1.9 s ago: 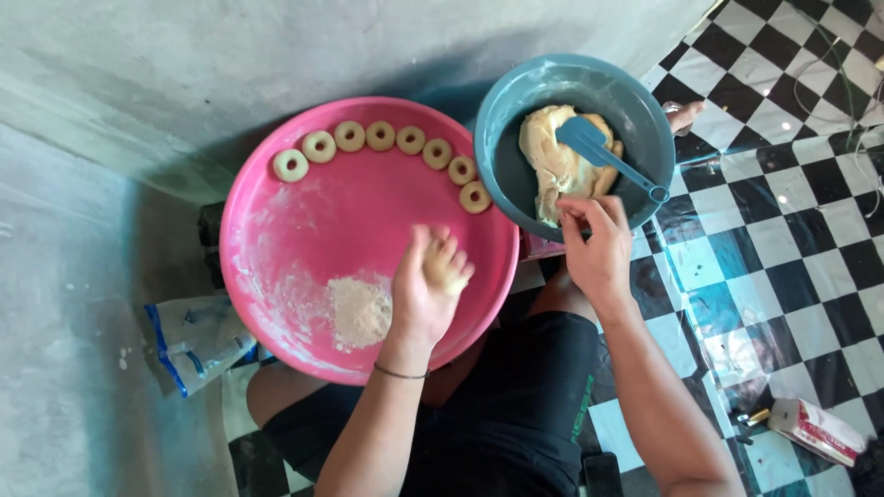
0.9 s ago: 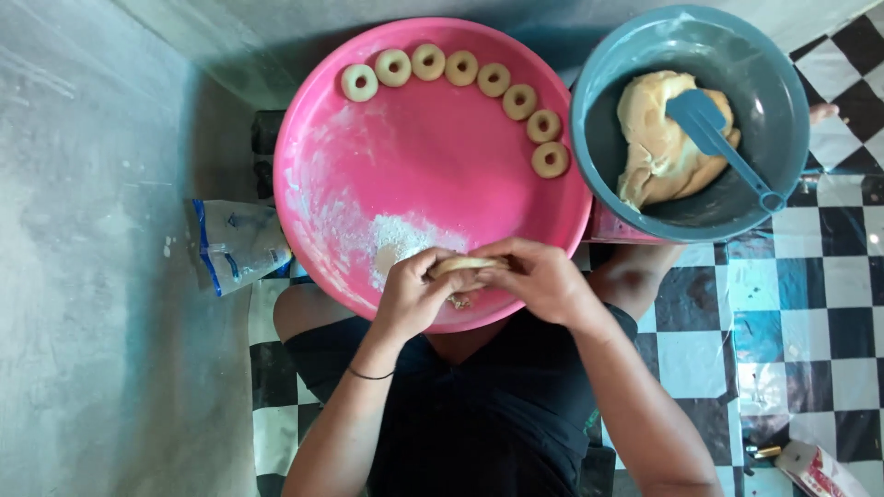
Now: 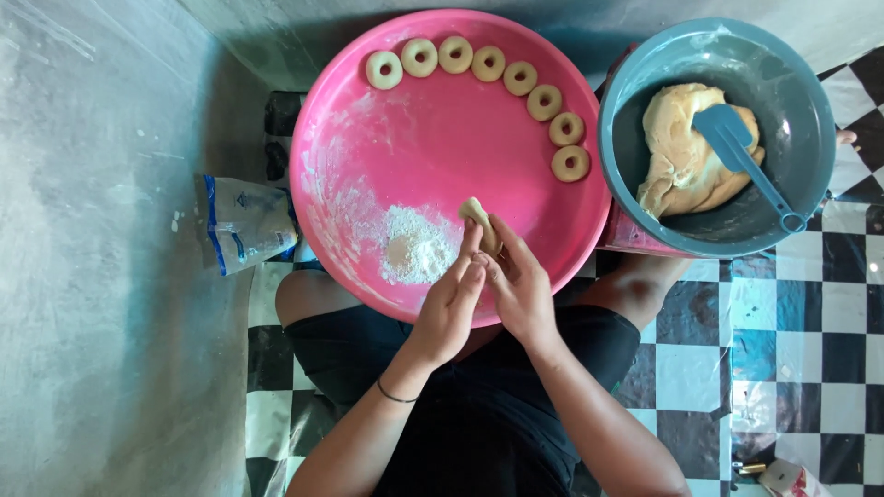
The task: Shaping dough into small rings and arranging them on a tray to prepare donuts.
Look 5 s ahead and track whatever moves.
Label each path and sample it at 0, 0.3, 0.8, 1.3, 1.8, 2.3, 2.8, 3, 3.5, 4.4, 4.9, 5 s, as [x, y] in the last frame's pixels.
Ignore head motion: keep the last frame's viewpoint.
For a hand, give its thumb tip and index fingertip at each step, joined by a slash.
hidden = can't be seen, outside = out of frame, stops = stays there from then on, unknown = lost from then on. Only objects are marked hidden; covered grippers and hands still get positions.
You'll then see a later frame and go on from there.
small piece of pale dough: [479, 225] [475, 252] [479, 256] [495, 243] [483, 251] [480, 258] [455, 239] [434, 248] [443, 248] [460, 249] hidden hidden
left hand: [481, 266]/[478, 222] [462, 244]/[451, 213] [464, 257]/[465, 236] [446, 245]/[457, 241] [478, 254]/[476, 223] [480, 266]/[479, 248] [431, 213]/[459, 212] [399, 205]/[437, 240] [350, 216]/[402, 154] [438, 224]/[462, 227] [472, 217]/[486, 178] [396, 217]/[457, 168]
right hand: [480, 260]/[494, 218] [481, 265]/[483, 230] [506, 261]/[498, 243] [525, 234]/[531, 217] [477, 272]/[483, 229] [496, 266]/[495, 243] [449, 302]/[436, 262] [494, 288]/[481, 263] [393, 312]/[418, 216] [486, 205]/[490, 141] [444, 236]/[427, 161] [419, 259]/[424, 183]

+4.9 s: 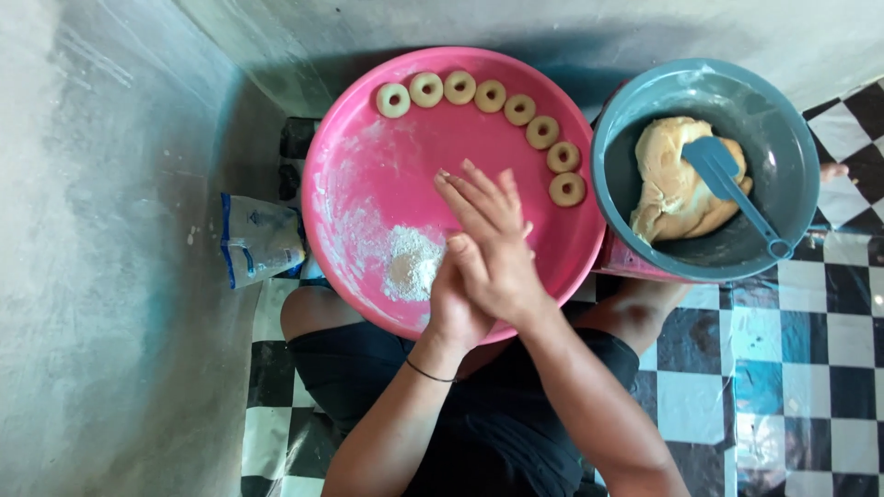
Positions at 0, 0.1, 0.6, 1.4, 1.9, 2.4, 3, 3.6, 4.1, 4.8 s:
left hand: [475, 233]/[488, 198] [405, 232]/[462, 189] [416, 227]/[463, 197] [431, 225]/[460, 262] [362, 234]/[419, 182] [415, 225]/[453, 207] [396, 227]/[435, 270] [381, 235]/[447, 185] [426, 218]/[444, 220] [419, 225]/[477, 189]
right hand: [449, 244]/[435, 179] [425, 267]/[432, 199] [452, 205]/[484, 151] [517, 212]/[498, 166] [378, 359]/[399, 276] [435, 192]/[487, 134] [511, 204]/[478, 160] [399, 315]/[419, 229] [511, 204]/[495, 154] [440, 263]/[429, 189]

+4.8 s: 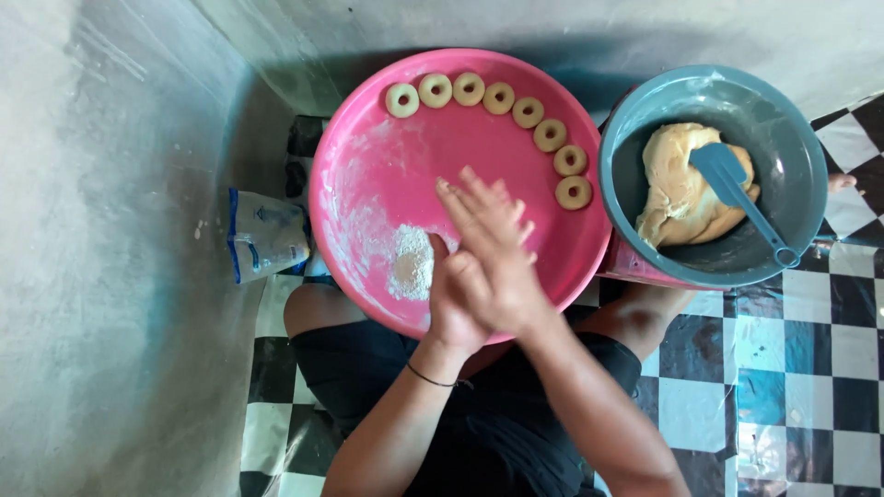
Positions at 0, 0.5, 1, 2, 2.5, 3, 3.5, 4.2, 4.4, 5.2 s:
small piece of pale dough: hidden hidden hidden hidden [469, 288] [493, 316] [483, 297] [470, 271] [466, 263] [507, 288]
left hand: [427, 225]/[486, 191] [423, 244]/[466, 211] [483, 246]/[493, 226] [415, 242]/[461, 231] [433, 217]/[461, 226] [481, 264]/[491, 250] [489, 266]/[505, 260] [405, 244]/[456, 203] [429, 244]/[465, 211] [491, 237]/[515, 281]
right hand: [449, 263]/[440, 190] [459, 209]/[487, 153] [480, 219]/[480, 175] [447, 237]/[471, 177] [484, 221]/[496, 171] [593, 211]/[580, 176] [518, 243]/[539, 186] [428, 297]/[444, 224] [467, 206]/[495, 154] [626, 196]/[626, 196]

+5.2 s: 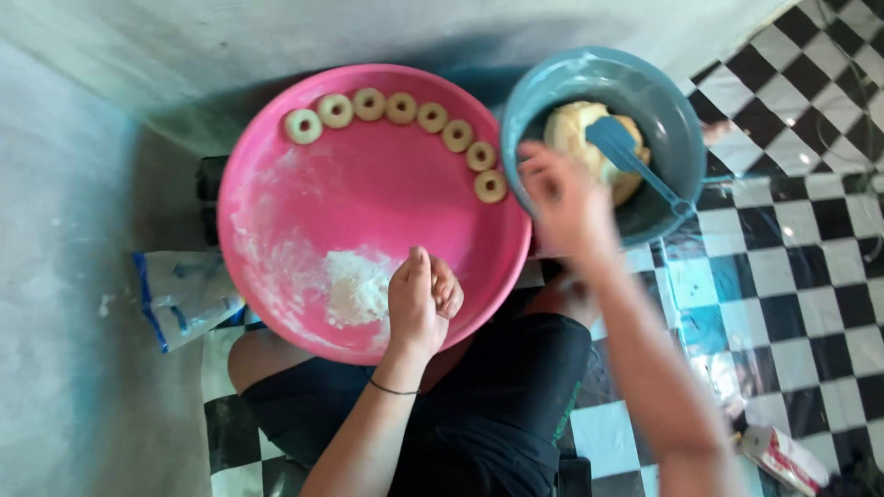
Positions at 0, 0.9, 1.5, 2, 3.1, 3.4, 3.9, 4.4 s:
small piece of pale dough: [438, 289] [501, 241] hidden hidden hidden hidden [388, 278] hidden
left hand: [412, 243]/[444, 280] [474, 208]/[508, 197] [435, 263]/[457, 239] [319, 263]/[363, 208] [288, 278]/[328, 216] [354, 271]/[392, 241] [365, 245]/[376, 215] [393, 256]/[393, 221]
right hand: [526, 175]/[527, 175] [533, 227]/[539, 222] [437, 232]/[430, 174] [339, 325]/[339, 245] [317, 400]/[324, 298] [372, 260]/[379, 215] [393, 279]/[388, 206] [375, 253]/[360, 197]

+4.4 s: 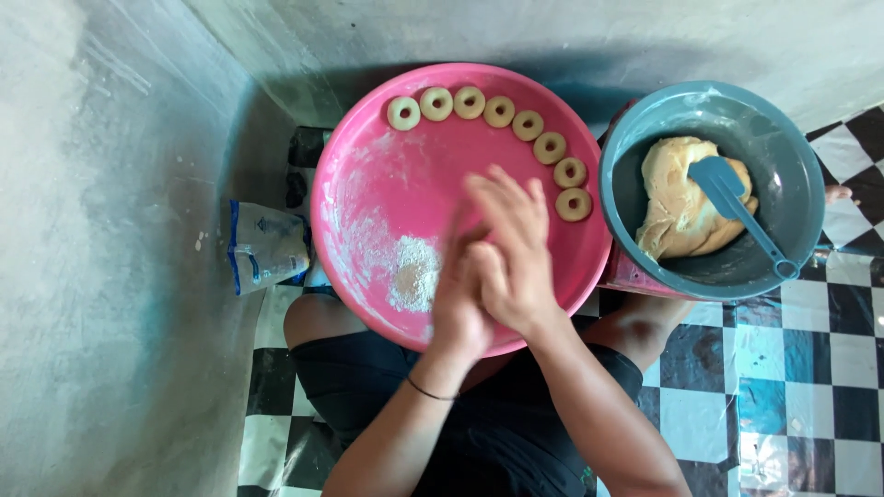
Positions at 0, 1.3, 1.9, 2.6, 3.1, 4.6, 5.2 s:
small piece of pale dough: hidden hidden hidden [452, 255] [461, 271] hidden hidden
left hand: [473, 247]/[479, 213] [456, 254]/[483, 257] [363, 232]/[403, 184] [430, 218]/[437, 190] [445, 235]/[453, 200] [435, 231]/[467, 262] [401, 235]/[449, 202]
right hand: [469, 239]/[467, 182] [462, 230]/[468, 179] [380, 345]/[405, 256] [523, 211]/[516, 160] [504, 237]/[485, 183] [530, 214]/[513, 168] [438, 282]/[461, 221]

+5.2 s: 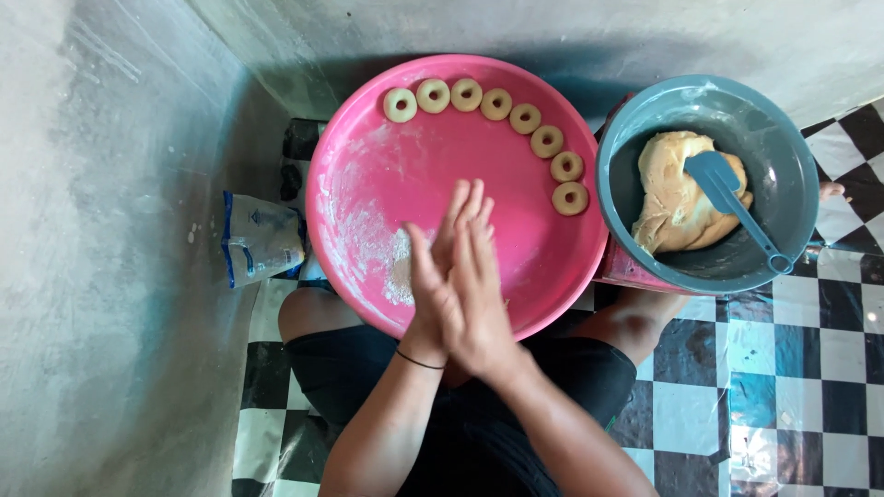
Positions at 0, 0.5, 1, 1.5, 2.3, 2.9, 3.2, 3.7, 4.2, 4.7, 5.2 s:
small piece of pale dough: hidden [468, 262] [464, 269] hidden hidden hidden hidden [465, 256] [486, 274] [499, 274] [491, 264]
left hand: [399, 234]/[448, 201] [437, 233]/[460, 231] [430, 226]/[470, 264] [388, 228]/[435, 185] [472, 258]/[493, 262] [388, 234]/[424, 196] [461, 247]/[486, 220] [468, 249]/[468, 211] [490, 282]/[483, 267] [451, 278]/[457, 264] [484, 278]/[492, 250]
right hand: [436, 280]/[459, 220] [549, 201]/[541, 156] [529, 212]/[511, 166] [416, 315]/[446, 243] [486, 215]/[503, 170] [406, 331]/[427, 251] [482, 213]/[504, 162] [469, 282]/[476, 242] [507, 289]/[503, 269] [547, 277]/[544, 255] [491, 281]/[498, 259]

